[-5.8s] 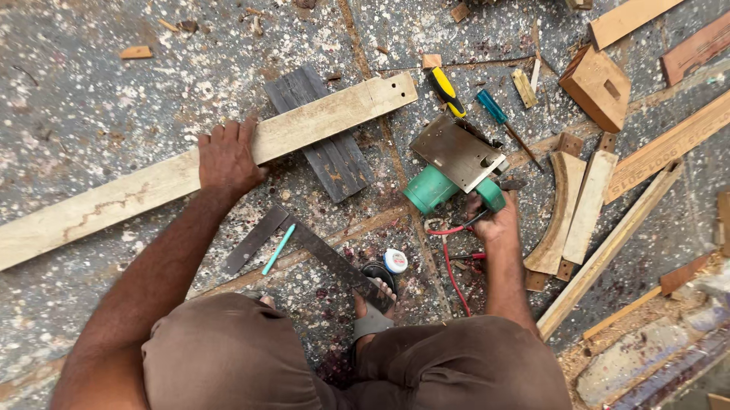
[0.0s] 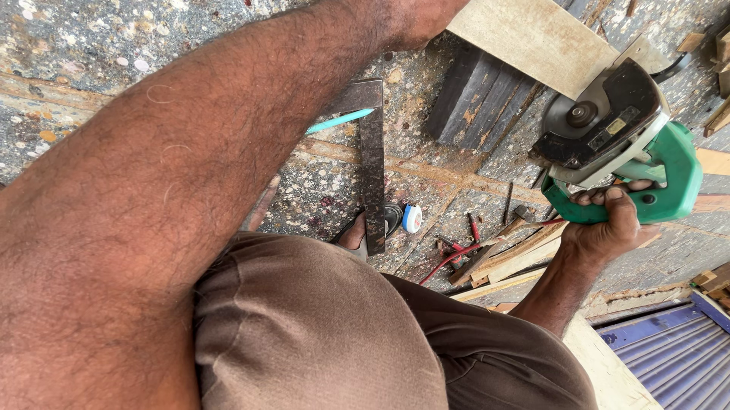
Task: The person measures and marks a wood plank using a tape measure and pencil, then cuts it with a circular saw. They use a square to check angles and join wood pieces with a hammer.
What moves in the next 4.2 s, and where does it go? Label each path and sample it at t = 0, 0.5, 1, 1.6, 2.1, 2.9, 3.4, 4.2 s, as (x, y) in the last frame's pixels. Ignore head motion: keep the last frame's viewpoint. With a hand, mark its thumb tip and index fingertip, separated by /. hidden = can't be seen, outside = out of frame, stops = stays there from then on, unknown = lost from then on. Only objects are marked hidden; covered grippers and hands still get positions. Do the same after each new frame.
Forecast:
green circular saw: (616, 142) (640, 134) (647, 216) (593, 248) (584, 255) (563, 231) (541, 226) (525, 227)
grooved pale plank with a knot: hidden (525, 34) (491, 3) outside outside outside stops
slotted wooden offcut: hidden hidden hidden (538, 81) (538, 81) (541, 89) (643, 68) (649, 30)
right hand: (619, 192)/(632, 181) (639, 183)/(657, 163) (637, 266)/(636, 257) (540, 273)/(535, 264) (526, 273)/(519, 265) (519, 261)/(513, 254) (505, 255)/(498, 242) (488, 252)/(479, 231)

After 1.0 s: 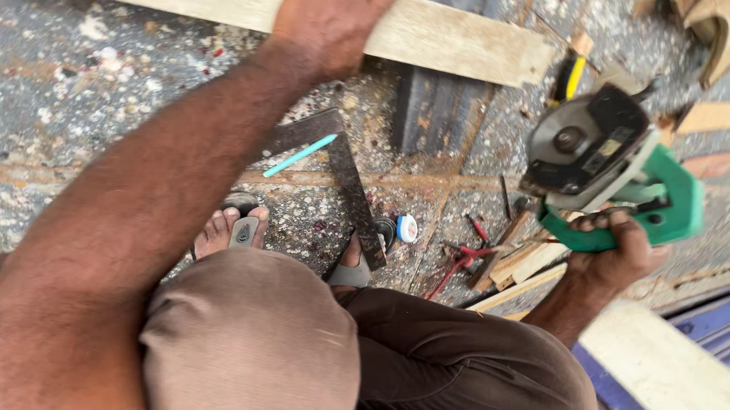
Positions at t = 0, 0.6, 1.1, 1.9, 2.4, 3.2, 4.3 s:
green circular saw: (605, 165) (573, 210) (573, 219) (560, 201) (540, 201) (526, 206) (525, 203)
grooved pale plank with a knot: (385, 17) outside outside outside stops
slotted wooden offcut: hidden (498, 63) (498, 63) (503, 69) (576, 25) outside (477, 85)
right hand: (624, 218)/(620, 209) (540, 248)/(535, 240) (531, 251)/(522, 244) (531, 242)/(523, 236) (518, 238)/(507, 227) (501, 239)/(486, 220) (385, 215)/(376, 206)

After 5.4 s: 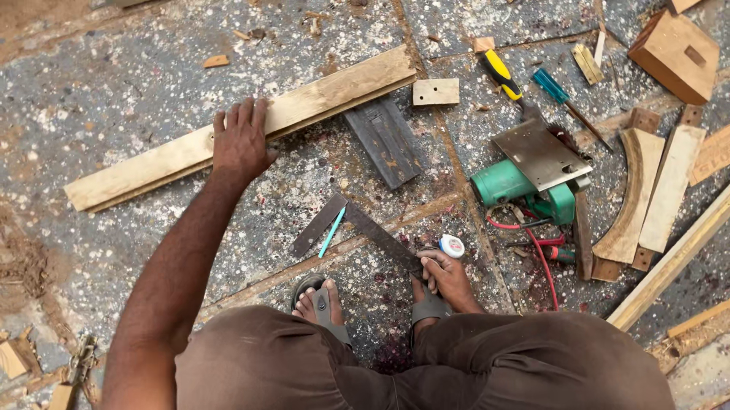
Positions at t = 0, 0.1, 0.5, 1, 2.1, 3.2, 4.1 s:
grooved pale plank with a knot: (242, 129) (240, 128) (247, 157) (263, 200) (233, 48) (199, 89) (234, 91)
left hand: (275, 154)/(258, 98) (273, 153)/(257, 100) (248, 184)/(222, 146) (259, 193)/(227, 189) (245, 92)/(231, 33) (252, 97)/(229, 45) outside
right hand: (425, 260)/(417, 255) (425, 260)/(417, 255) (442, 223)/(444, 193) (444, 245)/(459, 213) (415, 238)/(411, 227) (411, 233)/(407, 227) (424, 223)/(414, 217)

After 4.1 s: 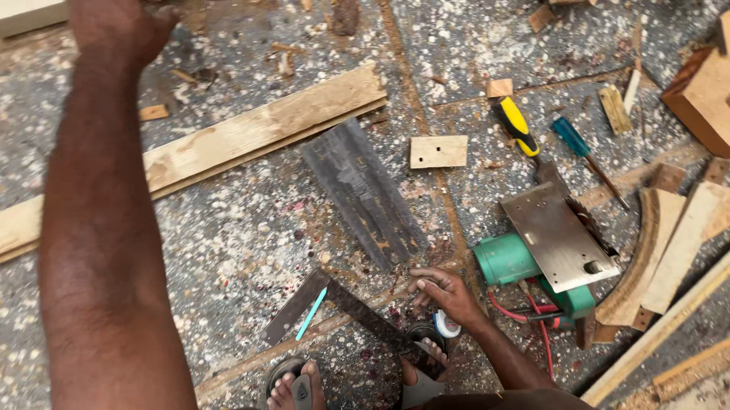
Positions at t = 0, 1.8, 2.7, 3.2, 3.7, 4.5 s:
pale plank with hinges and slot: (662, 330) (662, 330) (410, 197) (235, 274) (232, 256) (210, 224)
right hand: (423, 282)/(412, 272) (613, 356)/(658, 365) (550, 341)/(578, 314) (392, 283)/(369, 262) (403, 311)/(399, 288) (393, 315)/(388, 291)

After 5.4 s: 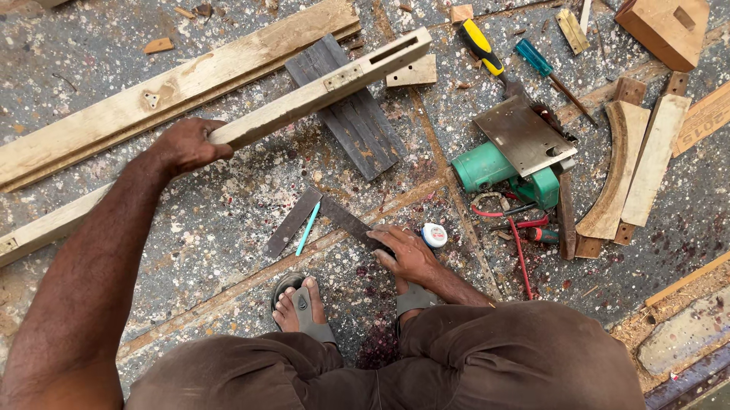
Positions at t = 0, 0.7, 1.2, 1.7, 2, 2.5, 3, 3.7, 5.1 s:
pale plank with hinges and slot: (194, 150) (197, 160) (199, 152) (192, 147) (189, 150) (197, 158) (202, 162) (203, 167) (218, 160)
left hand: (233, 155)/(228, 128) (245, 157)/(234, 136) (243, 156)/(228, 135) (235, 150)/(212, 130) (240, 154)/(214, 123) (245, 157)/(232, 140) (249, 158)/(233, 142) (248, 158)/(235, 147) (266, 166)/(247, 127)
right hand: (378, 251)/(371, 231) (353, 95)/(345, 85) (357, 106)/(347, 93) (369, 261)/(365, 225) (366, 259)/(363, 224) (359, 121)/(351, 95) (349, 99)/(342, 89) (353, 111)/(348, 81) (372, 113)/(359, 85)

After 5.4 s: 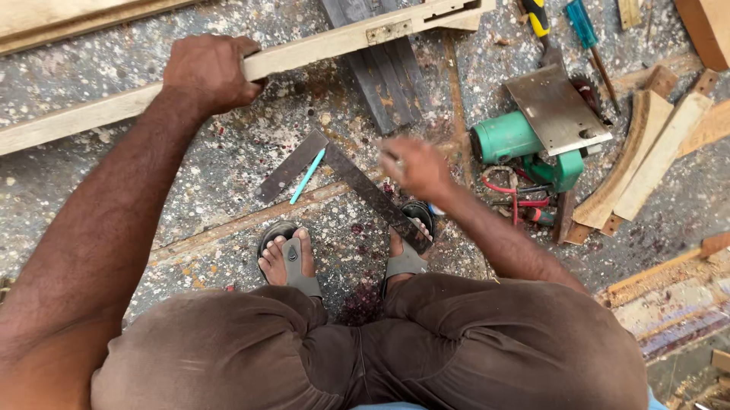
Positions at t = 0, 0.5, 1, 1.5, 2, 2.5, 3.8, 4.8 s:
pale plank with hinges and slot: (217, 77) (223, 73) (240, 65) (240, 88) (229, 98) (218, 101) (220, 95) (239, 90)
dark metal try square: (357, 180) (355, 152) stops
wooden-handled hammer: (563, 214) (563, 214) (563, 214) (579, 179) (678, 193) (440, 110) (441, 95) (485, 265)
left hand: (254, 82)/(252, 59) (265, 94)/(252, 64) (251, 87)/(242, 71) (267, 112)/(260, 56) (245, 108)/(253, 63) (239, 107)/(250, 65) (245, 106)/(253, 63) (223, 135)/(211, 77)
right hand: (379, 158)/(374, 139) (370, 188)/(365, 151) (561, 203)/(563, 195) (568, 190)/(584, 181) (663, 179)/(716, 169) (448, 152)/(458, 111) (450, 141)/(462, 105) (466, 280)/(474, 273)

